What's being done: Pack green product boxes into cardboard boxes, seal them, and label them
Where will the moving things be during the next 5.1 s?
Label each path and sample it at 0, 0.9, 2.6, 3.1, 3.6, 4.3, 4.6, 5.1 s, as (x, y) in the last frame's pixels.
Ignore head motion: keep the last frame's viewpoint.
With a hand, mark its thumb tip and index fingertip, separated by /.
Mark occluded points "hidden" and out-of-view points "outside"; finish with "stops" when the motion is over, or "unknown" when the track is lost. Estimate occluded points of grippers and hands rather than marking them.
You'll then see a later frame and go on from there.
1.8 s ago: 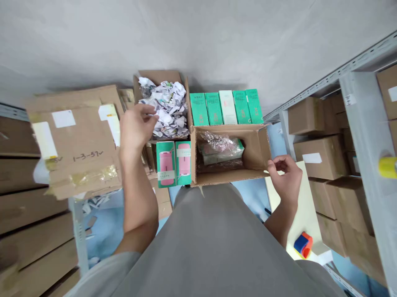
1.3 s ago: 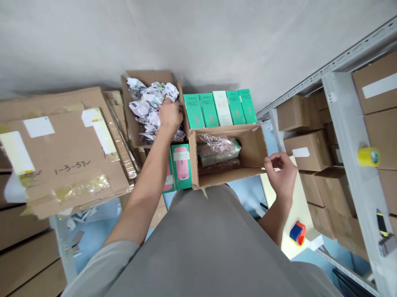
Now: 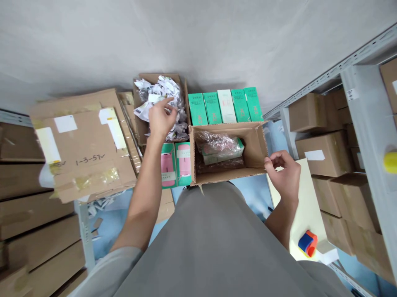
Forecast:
clear bubble wrap sheet: hidden hidden (77, 123) (113, 138) (229, 151) (225, 150) (301, 198) (301, 198)
left hand: (176, 108)/(174, 100) (144, 98)/(147, 97) (40, 140)/(38, 137) (41, 163)/(65, 155) (207, 140)/(215, 123) (224, 161)/(227, 154) (220, 157)/(214, 137) (194, 170)/(186, 167)
right hand: (266, 159)/(270, 163) (191, 109)/(199, 100) (145, 112)/(148, 99) (201, 145)/(179, 93) (248, 159)/(240, 159) (244, 161)/(239, 160) (270, 157)/(277, 132) (262, 162)/(265, 164)

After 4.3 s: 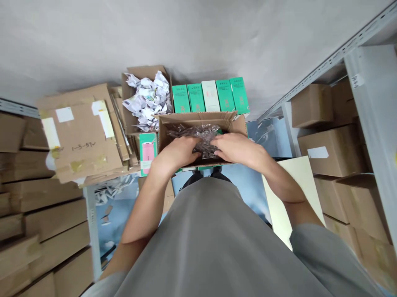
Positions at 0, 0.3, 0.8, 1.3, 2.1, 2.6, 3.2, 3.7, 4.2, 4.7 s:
small cardboard shipping box: (202, 141) (198, 139) (196, 142) (234, 171) (318, 213) (313, 210) (311, 208) (311, 208) (308, 206) (307, 204)
clear bubble wrap sheet: (200, 139) (303, 201) stops
left hand: (199, 151)/(204, 145) (179, 143)/(173, 122) (158, 156)/(153, 153) (189, 175)/(187, 168) (309, 192)/(306, 193) (306, 202)/(302, 196) (304, 205)/(319, 187) (303, 199)/(311, 194) (307, 191)/(305, 188) (312, 192)/(307, 186)
right hand: (218, 151)/(214, 151) (234, 144)/(237, 116) (231, 152)/(236, 154) (282, 199)/(276, 198) (322, 241)/(317, 239) (311, 225)/(309, 221) (305, 222)/(334, 236) (320, 223)/(334, 224) (320, 225)/(316, 219) (320, 218)/(317, 215)

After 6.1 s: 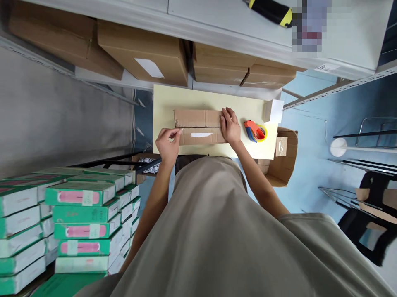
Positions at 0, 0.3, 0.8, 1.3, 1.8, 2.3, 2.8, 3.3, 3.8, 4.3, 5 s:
orange and blue tape dispenser: (256, 131) (256, 131) (255, 131) (243, 116) (192, 123) (193, 126) (195, 127) (195, 127) (201, 128) (203, 119) (204, 115)
left hand: (179, 131)/(180, 130) (176, 130)/(172, 125) (191, 126)/(186, 112) (192, 128)/(196, 123) (183, 134)/(189, 123) (176, 120)/(179, 129) (179, 124)/(179, 130) (168, 124)/(169, 126) (158, 126)/(160, 128) (145, 121)/(149, 125) (162, 125)/(162, 129)
right hand: (222, 117)/(221, 107) (230, 117)/(231, 106) (248, 136)/(252, 133) (245, 118)/(245, 122) (195, 133)/(202, 129) (196, 135)/(202, 131) (196, 134)/(204, 130) (195, 135)/(207, 133) (196, 135)/(212, 132) (195, 128)/(213, 124) (197, 124)/(215, 122)

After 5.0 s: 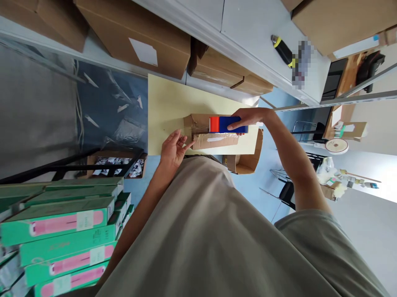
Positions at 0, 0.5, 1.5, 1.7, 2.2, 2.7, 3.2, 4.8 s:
small cardboard shipping box: (211, 132) (211, 132) (213, 133) (216, 133) (213, 130) (204, 130) (203, 130) (214, 131)
orange and blue tape dispenser: (228, 125) (219, 131) (218, 133) (218, 133) (257, 130) (260, 129) (242, 131) (243, 131)
left hand: (180, 129)/(177, 132) (176, 132)/(172, 136) (187, 132)/(182, 129) (191, 129)/(187, 129) (187, 127)/(186, 128) (180, 128)/(178, 127) (180, 129)/(177, 126) (198, 134)/(190, 125)
right hand: (227, 133)/(235, 131) (220, 138)/(227, 134) (216, 141)/(226, 137) (217, 141)/(224, 138) (260, 134)/(261, 133) (265, 133)/(266, 134) (243, 135)/(245, 133) (234, 128)/(229, 122)

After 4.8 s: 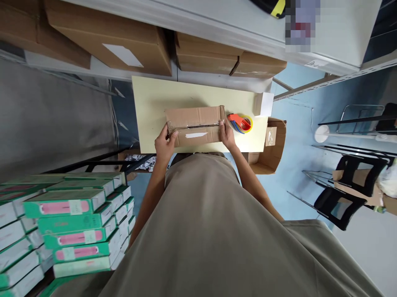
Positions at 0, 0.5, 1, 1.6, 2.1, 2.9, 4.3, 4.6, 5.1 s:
small cardboard shipping box: (195, 126) (194, 127) (195, 101) (189, 115) stops
orange and blue tape dispenser: (240, 124) (240, 124) (240, 124) (240, 124) (236, 121) (236, 142) (239, 152) (240, 137) (233, 133)
left hand: (177, 132)/(170, 122) (175, 131)/(174, 123) (169, 118)/(168, 110) (177, 138)/(168, 133) (220, 147)/(215, 143) (231, 149)/(223, 142) (211, 149)/(210, 151) (202, 143)/(200, 143) (196, 134)/(194, 135)
right hand: (222, 121)/(219, 114) (223, 121)/(223, 118) (222, 124)/(221, 120) (228, 133)/(231, 124) (232, 127)/(232, 128) (234, 155)/(230, 150) (241, 160)/(244, 155) (238, 146)/(242, 141) (230, 140)/(234, 134)

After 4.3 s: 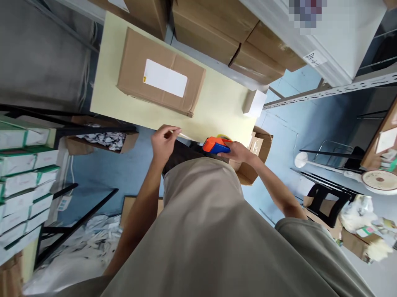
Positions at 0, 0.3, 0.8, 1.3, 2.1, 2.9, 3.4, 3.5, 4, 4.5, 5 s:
small cardboard shipping box: (162, 73) (162, 73) (162, 73) (162, 73) (177, 73) (179, 78) (159, 84) (159, 82) (161, 82) (158, 79) (167, 80)
orange and blue tape dispenser: (216, 146) (223, 132) (217, 127) (217, 125) (203, 134) (222, 107) (178, 119) (175, 119) (206, 133) (201, 113) (186, 125)
left hand: (181, 128)/(180, 131) (173, 121)/(172, 122) (171, 111)/(169, 112) unknown
right hand: (216, 154)/(221, 150) (218, 140)/(224, 137) (211, 133)/(217, 128) (211, 130)/(217, 126) (200, 142)/(204, 137) (216, 110)/(222, 107) (179, 126)/(177, 124) (174, 127)/(173, 126) (201, 141)/(205, 135) (199, 121)/(200, 115) (188, 132)/(186, 129)

